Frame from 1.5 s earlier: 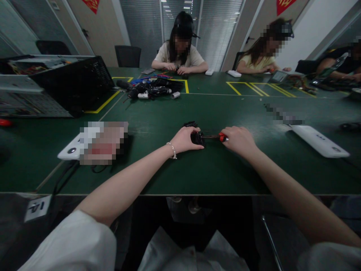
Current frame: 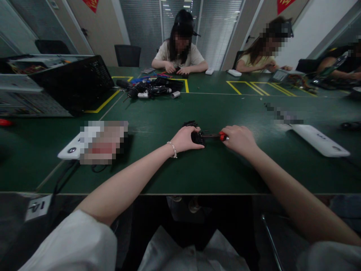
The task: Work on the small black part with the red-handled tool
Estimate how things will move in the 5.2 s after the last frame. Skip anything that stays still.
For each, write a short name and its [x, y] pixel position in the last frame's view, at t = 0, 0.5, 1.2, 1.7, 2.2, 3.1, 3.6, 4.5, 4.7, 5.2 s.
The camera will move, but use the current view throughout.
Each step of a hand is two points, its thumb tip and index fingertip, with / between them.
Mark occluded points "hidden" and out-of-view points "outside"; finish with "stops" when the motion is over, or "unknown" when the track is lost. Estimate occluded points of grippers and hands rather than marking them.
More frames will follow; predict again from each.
red-handled tool: [223, 135] [227, 133] [229, 128] [228, 127] [225, 130] stops
black plastic mouse cover: [191, 123] [191, 123] [191, 123] [191, 123] [191, 123] [188, 125] [185, 124] [200, 128] stops
left hand: [204, 147]/[200, 134] [204, 147]/[200, 134] [204, 148]/[200, 130] [204, 149]/[201, 131] [201, 145]/[200, 135] [191, 131]/[186, 118] [187, 128]/[185, 119] [200, 144]/[202, 134] [196, 140]/[197, 131] [195, 140]/[197, 132]
right hand: [224, 138]/[223, 136] [228, 135]/[228, 135] [229, 132]/[226, 119] [229, 131]/[225, 122] [226, 133]/[221, 128] [225, 133]/[220, 128] [226, 132]/[221, 128] [228, 132]/[224, 128] [228, 132]/[224, 127] [226, 133]/[223, 130]

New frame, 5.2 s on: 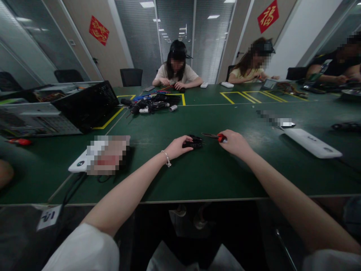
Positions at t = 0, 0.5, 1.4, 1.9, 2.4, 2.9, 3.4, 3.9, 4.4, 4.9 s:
red-handled tool: [221, 138] [219, 140] [221, 132] [219, 139] [215, 141] stops
right hand: [220, 141]/[218, 138] [216, 144]/[216, 141] [219, 137]/[215, 130] [217, 141]/[215, 139] [216, 145]/[212, 140] [215, 145]/[211, 141] [215, 144]/[212, 142] stops

